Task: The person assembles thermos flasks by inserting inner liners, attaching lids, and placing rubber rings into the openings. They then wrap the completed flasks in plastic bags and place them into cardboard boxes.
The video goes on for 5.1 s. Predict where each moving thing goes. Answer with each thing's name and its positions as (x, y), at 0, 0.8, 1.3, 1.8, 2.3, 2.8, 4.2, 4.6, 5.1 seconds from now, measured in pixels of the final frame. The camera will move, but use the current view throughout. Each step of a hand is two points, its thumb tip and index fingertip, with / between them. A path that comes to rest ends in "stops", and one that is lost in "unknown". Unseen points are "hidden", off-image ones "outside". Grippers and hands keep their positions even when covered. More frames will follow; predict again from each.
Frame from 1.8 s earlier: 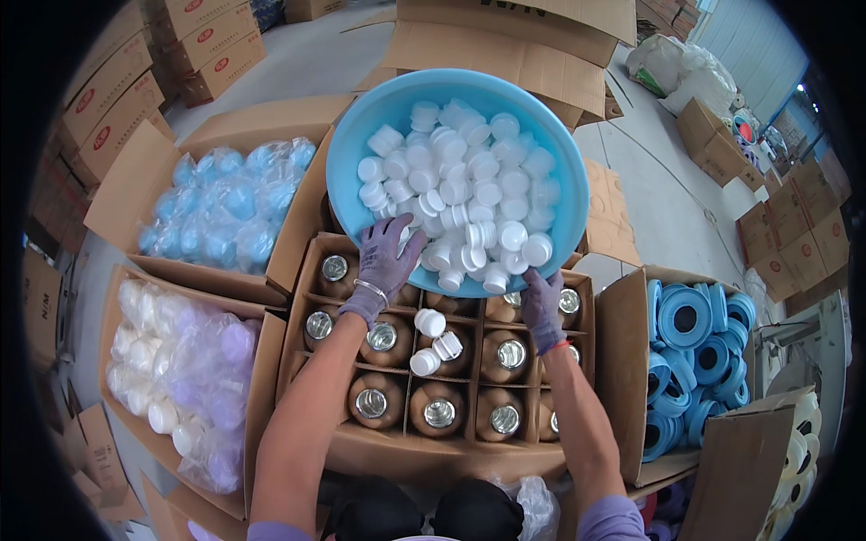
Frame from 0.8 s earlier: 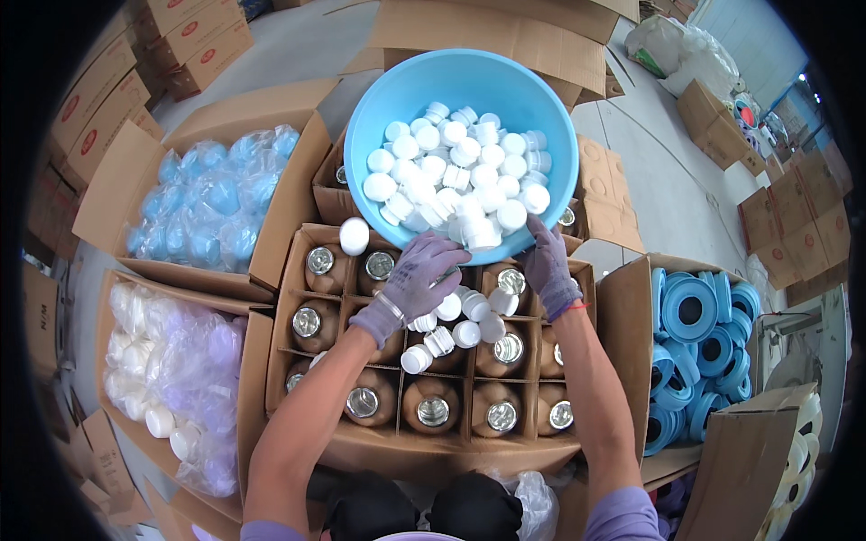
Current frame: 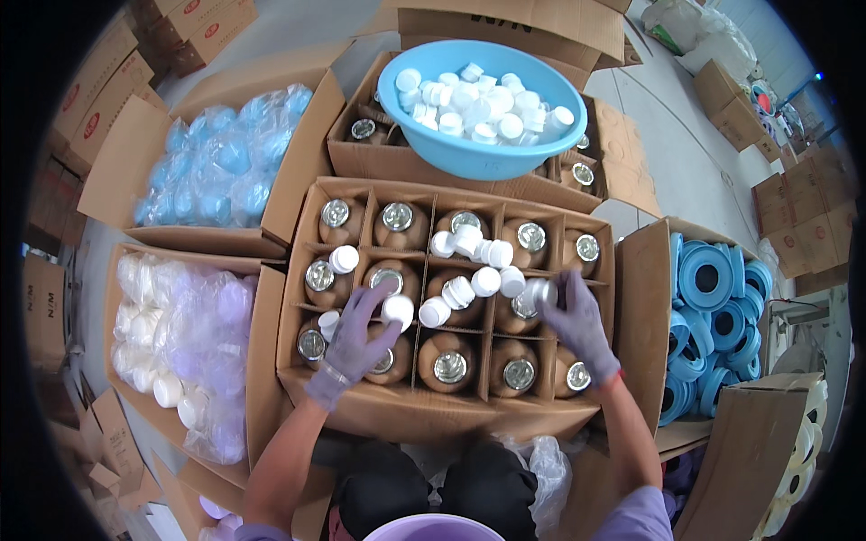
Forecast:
white stopper: (396, 311) (384, 340) (376, 356) stops
white stopper: (540, 292) (528, 344) (520, 374) stops
white stopper: (330, 325) (330, 325) (319, 333) (315, 338) (310, 344) stops
white stopper: (433, 312) (433, 312) (444, 305) (454, 297) (464, 289) hidden (386, 283) stops
white stopper: hidden hidden hidden hidden (510, 278) hidden (527, 303) stops
left hand: (401, 326)/(394, 292) (401, 350)/(401, 330) (327, 336)/(319, 310) (328, 324)/(308, 307) (464, 295)/(446, 268) (408, 290)/(393, 256) (333, 259)/(314, 253) (460, 245)/(436, 232) (407, 232)/(394, 205)
right hand: (534, 304)/(549, 287) (468, 355)/(473, 325) (441, 375)/(453, 346) (439, 372)/(449, 330) (504, 289)/(520, 268) (504, 303)/(525, 276) (573, 307)/(587, 285) (563, 312)/(586, 281) (476, 293)/(469, 281)

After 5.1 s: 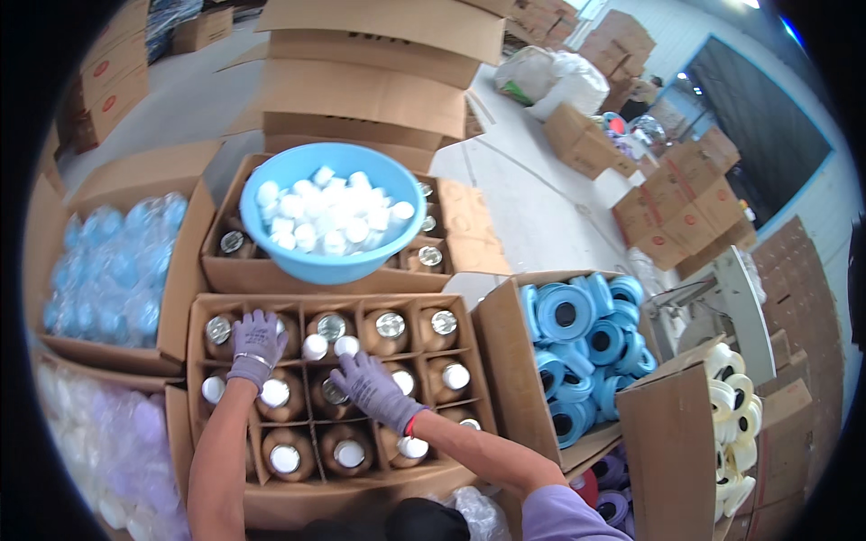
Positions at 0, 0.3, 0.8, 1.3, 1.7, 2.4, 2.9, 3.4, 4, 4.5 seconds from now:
white stopper: (315, 348) (315, 348) (315, 348) (319, 342) (346, 384) (342, 394) (347, 388) (339, 388) stops
white stopper: (346, 348) (346, 348) (346, 348) (346, 348) (351, 346) hidden hidden (392, 325) stops
left hand: (285, 337)/(270, 313) (292, 337)/(276, 303) (291, 335)/(281, 308) (322, 360)/(315, 333) (344, 400)/(345, 378) (343, 411)/(340, 365) (350, 406)/(341, 371) (339, 233)/(349, 205) (222, 341)/(213, 316) (236, 345)/(217, 309)
right hand: (356, 384)/(348, 374) (424, 331)/(425, 304) (429, 318)/(438, 299) (427, 341)/(447, 298) (360, 345)/(374, 326) (378, 337)/(381, 309) (374, 336)/(384, 315) (360, 233)/(359, 212) (322, 342)/(327, 321) (320, 335)/(327, 314)

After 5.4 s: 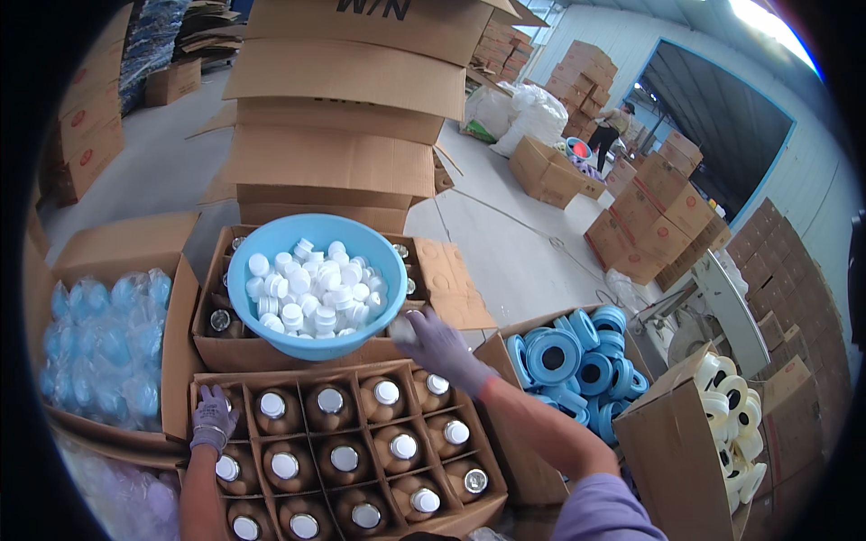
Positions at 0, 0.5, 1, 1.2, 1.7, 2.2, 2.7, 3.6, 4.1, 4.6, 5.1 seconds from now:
silver glass thermos liner: (468, 480) (468, 480) (468, 480) (467, 482) (534, 519) outside hidden hidden hidden hidden hidden
white stopper: (226, 404) (228, 401) (229, 399) (228, 406) (225, 422) stops
white stopper: (402, 330) (472, 481) (475, 480) (470, 481) (506, 480) outside outside outside hidden hidden outside
left hand: (234, 416)/(214, 389) (234, 412)/(216, 383) (236, 410)/(219, 386) (239, 415)/(221, 388) (377, 518)/(372, 497) outside/(353, 515) outside outside unknown
right hand: (400, 349)/(405, 323) (462, 494)/(476, 464) (460, 485)/(475, 471) (461, 489)/(469, 467) (494, 501)/(501, 465) outside outside unknown

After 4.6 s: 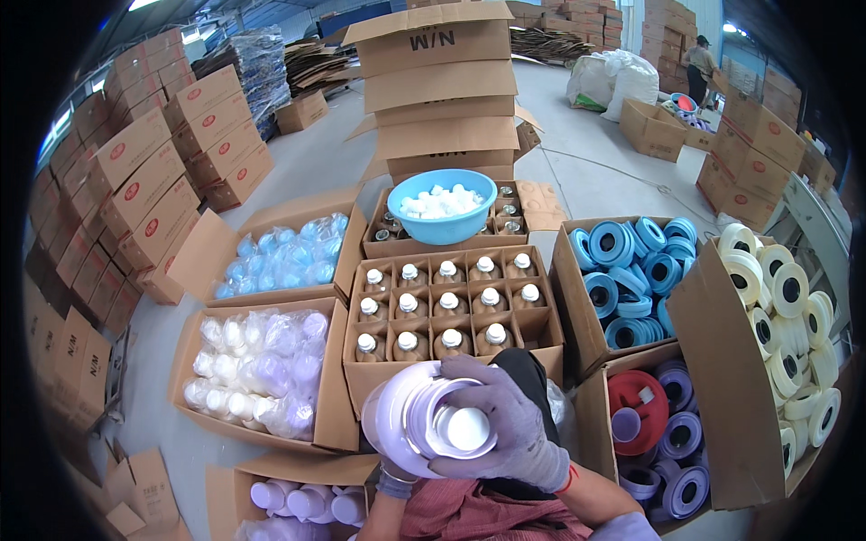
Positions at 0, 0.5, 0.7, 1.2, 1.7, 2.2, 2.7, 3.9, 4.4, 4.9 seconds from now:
purple thermos shell with handle: (417, 422) (434, 415) (433, 408) (463, 452) (461, 452) (469, 459) (472, 460) (486, 454) (474, 461) (474, 461)
purple thermos base with black center: hidden hidden hidden hidden hidden hidden hidden (677, 439) (505, 343) (454, 319)
purple cup lid: (625, 425) (625, 425) (625, 425) (625, 425) (625, 425) (623, 425) (625, 372) (626, 422) stops
white stopper: (465, 427) (500, 379) (496, 378) (494, 441) (490, 460) hidden hidden hidden hidden hidden
left hand: (464, 428)/(437, 379) (461, 429)/(443, 381) (465, 423)/(447, 380) (454, 428)/(440, 391) (395, 408)/(386, 384) (472, 421)/(473, 409) (481, 401)/(475, 381) (478, 432)/(477, 410) (470, 348)/(490, 327) (448, 356)/(438, 321)
right hand: (431, 464)/(450, 392) (464, 417)/(486, 335) (461, 408)/(491, 326) (477, 480)/(473, 398) (501, 481)/(540, 393) (629, 416)/(639, 408) (634, 381)/(636, 354) (666, 437)/(677, 427) (537, 330)/(541, 289) (471, 352)/(451, 312)

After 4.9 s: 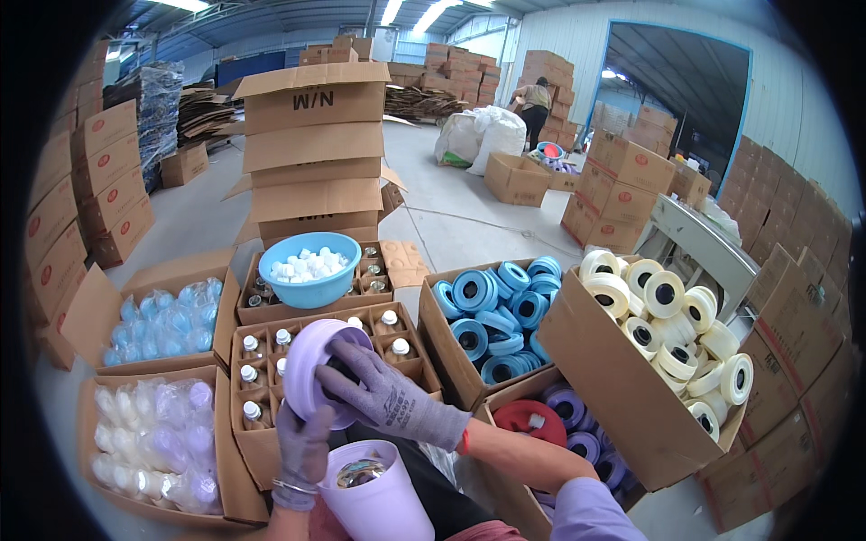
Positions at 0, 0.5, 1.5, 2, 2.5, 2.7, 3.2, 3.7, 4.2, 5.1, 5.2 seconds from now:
purple thermos shell with handle: (376, 498) (376, 498) (445, 519) (437, 490) (421, 495) (427, 482) (431, 498) (441, 528) (413, 540) (347, 457) (351, 446)
purple thermos base with black center: (326, 372) (337, 451) (490, 475) (503, 473) (471, 458) (482, 449) (497, 468) (480, 486) (450, 494) (262, 400) (262, 400)
white stopper: hidden hidden hidden hidden hidden hidden hidden hidden hidden (444, 503) (457, 486)
left hand: (326, 407)/(313, 377) (336, 483)/(333, 438) outside/(418, 524) (411, 514)/(410, 495) (366, 491)/(382, 487) (371, 490)/(375, 474) (396, 509)/(405, 498) (387, 526)/(394, 518) outside/(374, 513) (300, 486)/(311, 509) (311, 483)/(321, 505)
right hand: (348, 403)/(322, 364) (376, 402)/(373, 403) (471, 477)/(464, 454) (478, 440)/(455, 450) (474, 451)/(435, 423) (462, 421)/(441, 418) (482, 435)/(461, 431) (478, 495)/(455, 459) outside/(383, 490) (533, 452)/(544, 435) (527, 436)/(536, 410)

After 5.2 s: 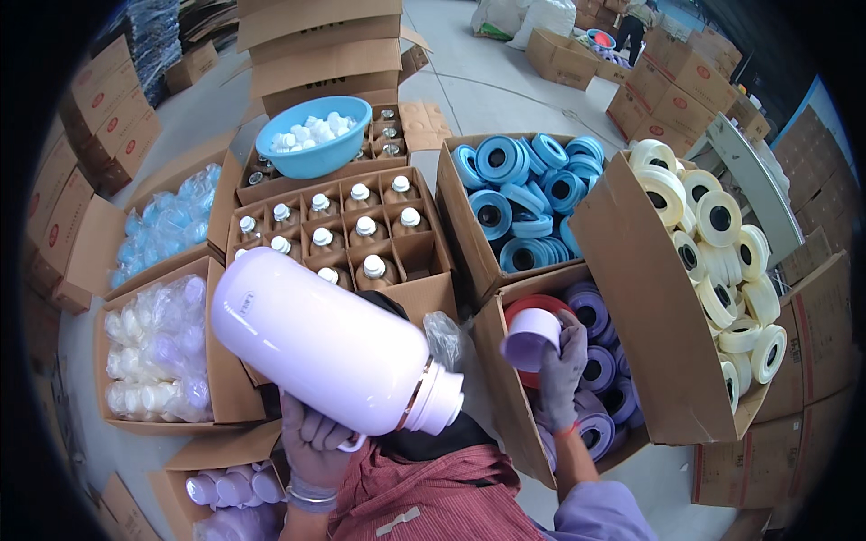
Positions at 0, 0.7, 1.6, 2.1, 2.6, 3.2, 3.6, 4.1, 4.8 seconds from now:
purple thermos shell with handle: (329, 344) (298, 339) (412, 436) (422, 456) (416, 450) (419, 441) (356, 436) (325, 434) (323, 427)
purple thermos base with black center: (230, 291) (190, 341) (452, 410) (478, 446) (481, 436) (470, 398) hidden hidden hidden
purple cup lid: (532, 339) (417, 363) hidden hidden hidden hidden (315, 353) (309, 355) (325, 350)
red-handled pronged wrench: hidden hidden (545, 340) (529, 462) (511, 443) (487, 356) (543, 346) (516, 306) (469, 240)
round red tray: (539, 308) (539, 308) (539, 308) (539, 308) (539, 308) (539, 308) (539, 308) (562, 340) (420, 231)
left hand: (285, 387)/(291, 417) (273, 400)/(300, 419) (367, 428)/(381, 393) (384, 429)/(409, 405) (382, 435)/(405, 406) (416, 499)/(395, 438) (355, 501)/(360, 483) outside (343, 358)/(329, 295)
right hand: (545, 345)/(560, 315) (421, 320)/(386, 332) (552, 344)/(539, 334) (519, 452)/(504, 437) (497, 458)/(496, 419) (481, 375)/(487, 367) (552, 346)/(560, 338) (589, 380)/(597, 364) (509, 266)/(502, 266)

